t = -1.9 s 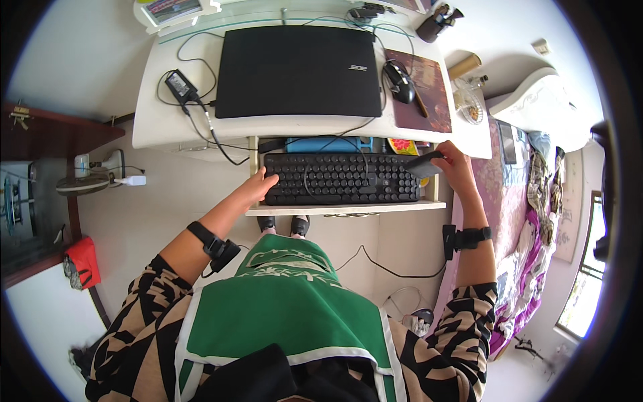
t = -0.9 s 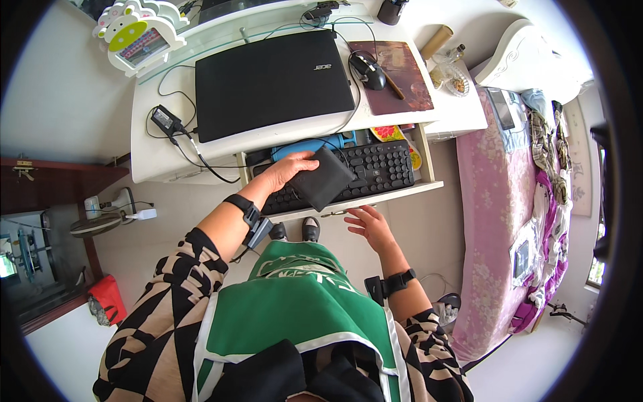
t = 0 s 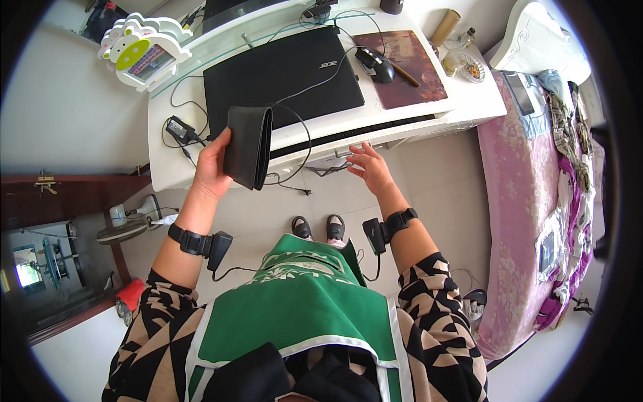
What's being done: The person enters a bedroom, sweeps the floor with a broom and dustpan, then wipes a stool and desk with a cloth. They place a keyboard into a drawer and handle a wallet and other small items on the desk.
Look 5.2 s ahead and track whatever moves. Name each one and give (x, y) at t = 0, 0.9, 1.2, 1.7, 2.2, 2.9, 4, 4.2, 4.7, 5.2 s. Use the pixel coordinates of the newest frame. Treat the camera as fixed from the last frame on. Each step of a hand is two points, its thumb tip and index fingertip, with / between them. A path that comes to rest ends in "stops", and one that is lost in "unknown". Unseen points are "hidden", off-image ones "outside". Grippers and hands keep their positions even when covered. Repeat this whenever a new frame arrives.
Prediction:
black wallet: (248, 147) (240, 142) (274, 151) (293, 200) (281, 200) (242, 198) (210, 165) (195, 159) (195, 156) (188, 169)
white desk drawer: (347, 144) (348, 135) (359, 132) (347, 147) (352, 154) (342, 160) (342, 160) (342, 160) (345, 158) (354, 152)
thin black mouse cable: (276, 104) (277, 107) (307, 130) (291, 159) (287, 173) (285, 172) (255, 174) (246, 165) (258, 160) (258, 160)
left hand: (226, 129)/(243, 125) (225, 126)/(235, 124) (265, 132)/(272, 126) (291, 194)/(289, 184) (276, 205)/(277, 194) (236, 196)/(232, 186) (196, 157)/(200, 152) (184, 150)/(190, 147) (181, 151)/(186, 147) (170, 167)/(179, 161)
right hand: (357, 156)/(363, 144) (352, 152)/(352, 135) (353, 157)/(350, 142) (358, 167)/(355, 150) (362, 181)/(358, 160) (300, 195)/(287, 166) (260, 192)/(256, 177) (259, 188)/(255, 177) (339, 162)/(345, 156) (387, 153)/(389, 169)

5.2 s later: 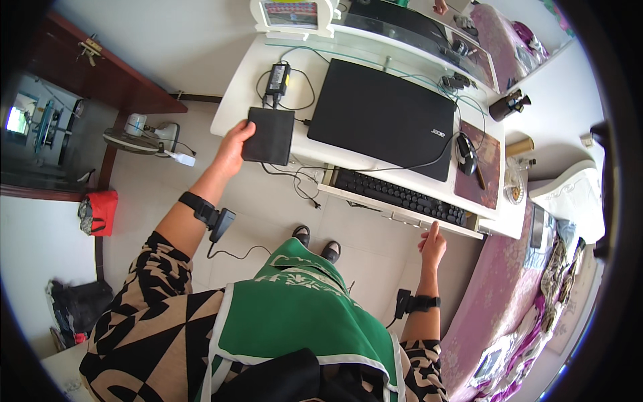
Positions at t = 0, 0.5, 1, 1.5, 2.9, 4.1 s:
black wallet: (268, 136) (333, 198) (372, 303) (390, 364) (406, 359) (387, 363)
gray cloth: hidden (401, 379) (401, 379) (401, 379) (401, 379) (433, 393)
left hand: (254, 122)/(261, 122) (335, 177)/(340, 182) (392, 296)/(388, 295) (410, 363)/(406, 356) (422, 354)/(414, 349) (395, 355)/(392, 352)
right hand: (432, 224)/(424, 237) (386, 316)/(392, 309) (318, 381)/(320, 378) (339, 401)/(341, 397) (384, 369)/(382, 368) (440, 400)/(444, 392)

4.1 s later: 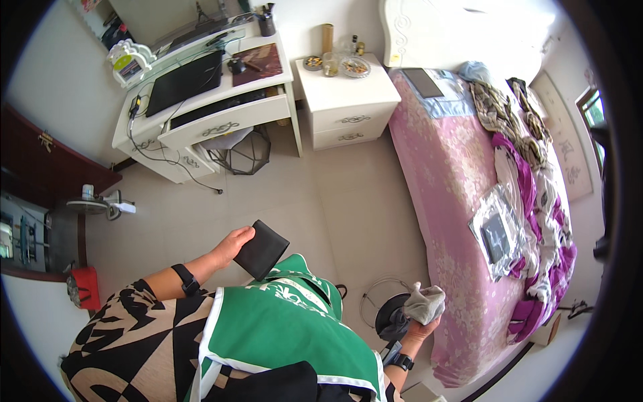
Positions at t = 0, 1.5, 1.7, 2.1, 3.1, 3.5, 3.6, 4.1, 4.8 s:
black wallet: (261, 249) (158, 154) stops
gray cloth: (424, 303) (282, 131) (267, 135) (248, 140) (290, 128) (296, 130) (299, 132) (241, 149) (187, 172)
left hand: (253, 229)/(260, 235) (153, 141)/(161, 146) stops
right hand: (442, 306)/(438, 292) (284, 118)/(282, 121) (267, 123)/(267, 126) (247, 131)/(248, 136) (299, 112)/(306, 111) (309, 111)/(311, 115) (308, 114)/(309, 120) (247, 127)/(246, 137) (186, 159)/(188, 166)

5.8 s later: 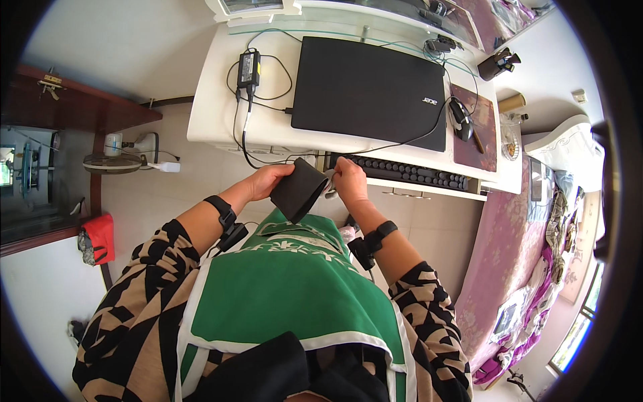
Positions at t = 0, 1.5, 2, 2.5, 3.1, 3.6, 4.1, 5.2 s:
black wallet: (299, 189) (263, 202) (276, 199) (324, 200) (345, 210) (312, 208) (307, 210) (324, 193)
gray cloth: (331, 185) (317, 179) (384, 193) (386, 193) (396, 213) (415, 229) (442, 204) (444, 207)
left hand: (292, 165)/(303, 171) (251, 179)/(265, 183) (266, 176)/(277, 181) (320, 174)/(327, 181) (343, 183)/(346, 189) (307, 184)/(313, 189) (299, 186)/(308, 189) (330, 173)/(324, 176)
right hand: (337, 172)/(338, 170) (332, 170)/(333, 167) (428, 190)/(431, 188) (409, 184)/(411, 183) (408, 226)/(407, 222) (430, 234)/(423, 238) (469, 205)/(472, 204) (461, 199)/(454, 196)

